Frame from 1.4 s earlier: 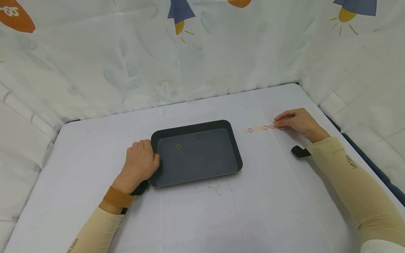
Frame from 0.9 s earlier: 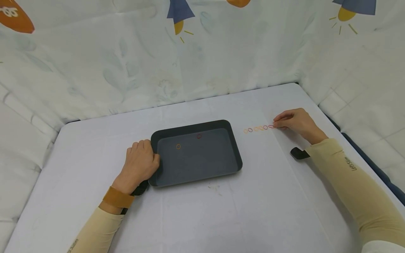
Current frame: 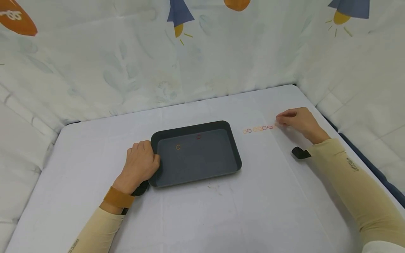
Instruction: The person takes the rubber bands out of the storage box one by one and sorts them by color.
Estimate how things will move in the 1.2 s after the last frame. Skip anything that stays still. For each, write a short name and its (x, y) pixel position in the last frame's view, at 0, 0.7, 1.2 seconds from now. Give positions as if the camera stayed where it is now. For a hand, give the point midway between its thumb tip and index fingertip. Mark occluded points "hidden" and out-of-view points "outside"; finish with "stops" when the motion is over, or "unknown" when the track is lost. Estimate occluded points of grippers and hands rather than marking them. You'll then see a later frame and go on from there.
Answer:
right hand: (272, 118) (252, 120) (223, 117)

